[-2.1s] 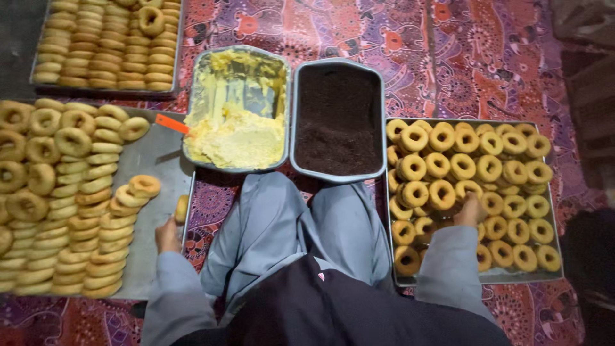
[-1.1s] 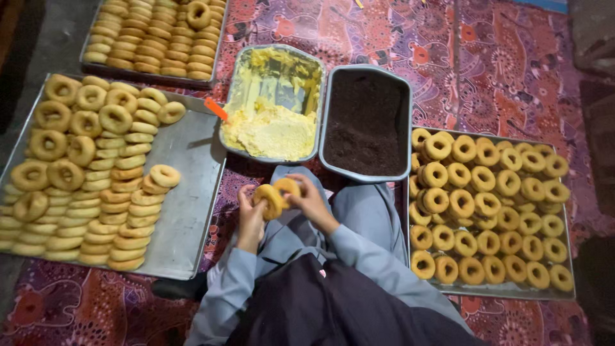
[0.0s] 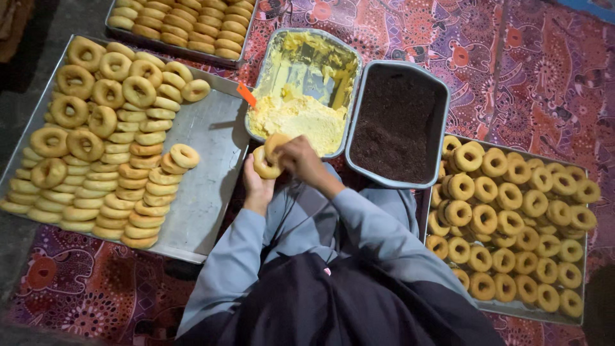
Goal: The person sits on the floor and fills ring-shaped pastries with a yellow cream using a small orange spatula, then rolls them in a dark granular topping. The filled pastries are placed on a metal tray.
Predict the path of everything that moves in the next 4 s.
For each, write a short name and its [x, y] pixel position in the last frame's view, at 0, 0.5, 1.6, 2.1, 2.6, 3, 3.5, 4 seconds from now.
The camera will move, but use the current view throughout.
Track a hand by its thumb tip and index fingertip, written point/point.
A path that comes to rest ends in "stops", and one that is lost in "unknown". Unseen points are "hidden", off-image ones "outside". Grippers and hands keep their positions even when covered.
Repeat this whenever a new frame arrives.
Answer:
golden ring pastry: [266, 163] [272, 164] [382, 150] [392, 145] [497, 196] [543, 250] [536, 236] [536, 236]
golden ring pastry: [278, 147] [288, 139] [404, 157] [384, 155] [486, 206] hidden hidden hidden
golden ring pastry: [184, 156] [184, 156] [184, 156] [184, 156] [184, 156] [184, 156] [179, 164] [259, 179]
golden ring pastry: [172, 165] [172, 165] [172, 165] [172, 165] [172, 165] [172, 165] [206, 169] [244, 174]
left hand: [249, 157]/[263, 150] [252, 156]/[266, 149] [381, 161]/[378, 150] [368, 143]/[380, 143] [373, 153]/[366, 134] [201, 197]/[195, 185] [199, 184]/[185, 163] [247, 183]/[243, 165]
right hand: [284, 161]/[281, 151] [296, 152]/[289, 145] [412, 162]/[411, 155] [410, 155]/[414, 145] [507, 207]/[491, 197] [553, 252]/[548, 248] [541, 238]/[562, 246] [377, 191]/[382, 174]

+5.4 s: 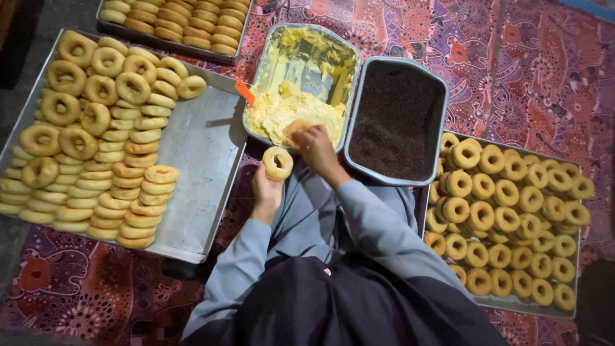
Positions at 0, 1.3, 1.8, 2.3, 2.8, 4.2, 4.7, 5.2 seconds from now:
golden ring pastry: [300, 132] [342, 150] [413, 163] [391, 153] [536, 235] hidden hidden hidden
golden ring pastry: [277, 163] [307, 160] [381, 146] [389, 142] [544, 231] [552, 239] stops
golden ring pastry: [161, 174] [161, 174] [161, 174] [161, 174] [161, 174] [262, 187] [305, 185] [280, 146]
golden ring pastry: [158, 187] [158, 187] [158, 187] [158, 187] [158, 187] [249, 180] [288, 183] [267, 161]
left hand: [259, 161]/[272, 152] [291, 155]/[301, 148] [373, 146]/[373, 143] [364, 145]/[369, 142] [327, 147]/[326, 141] [254, 183]/[256, 175] [279, 178]/[291, 172] [250, 159]/[266, 152]
right hand: [299, 146]/[294, 138] [344, 163]/[343, 154] [419, 165]/[411, 160] [400, 150]/[410, 140] [551, 234]/[546, 231] [338, 202]/[340, 190] [300, 198]/[311, 191] [286, 160]/[281, 149]

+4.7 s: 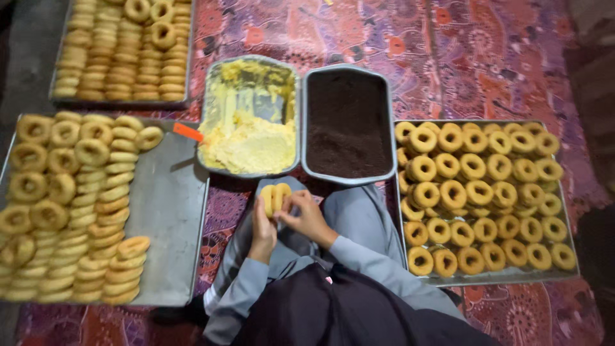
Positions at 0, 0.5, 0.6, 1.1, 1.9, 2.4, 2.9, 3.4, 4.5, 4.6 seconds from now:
golden ring pastry: [282, 198] [249, 167] [247, 171] [255, 156] [248, 175] [347, 147] [368, 146] [357, 154] hidden hidden
golden ring pastry: [268, 200] [248, 185] [248, 186] [254, 187] [254, 188] [318, 163] [337, 145] [361, 145] [569, 209] [556, 212]
left hand: [259, 198]/[271, 190] [232, 187]/[246, 177] [233, 185]/[246, 175] [236, 185]/[249, 176] [237, 184]/[251, 173] [308, 160]/[316, 156] [328, 142]/[331, 144] [341, 148]/[351, 145] [174, 256]/[153, 242] [166, 257]/[144, 243]
right hand: [279, 211]/[288, 202] [259, 179]/[252, 170] [260, 182]/[252, 172] [267, 172]/[258, 164] [260, 183]/[256, 173] [341, 156]/[344, 151] [376, 151]/[374, 143] [371, 147]/[367, 141] [575, 204]/[572, 206] [572, 207]/[581, 214]

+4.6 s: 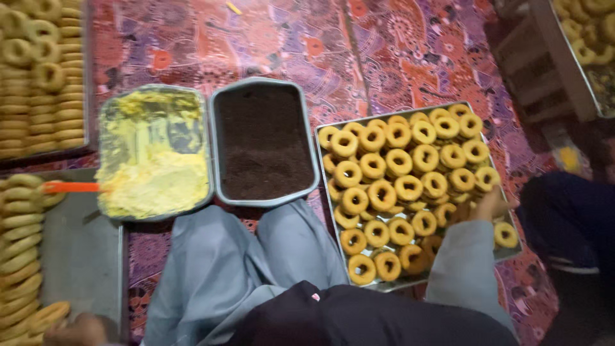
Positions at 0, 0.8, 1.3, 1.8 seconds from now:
golden ring pastry: [48, 316] [77, 287] [218, 224] [153, 196]
golden ring pastry: hidden hidden [198, 256] [175, 234]
left hand: [93, 309]/[63, 301] [95, 287]/[78, 282] [178, 249]/[204, 247] [153, 231]/[172, 224]
right hand: [500, 177]/[510, 182] [304, 209]/[309, 203] [219, 234]/[222, 217] [163, 205]/[160, 193]

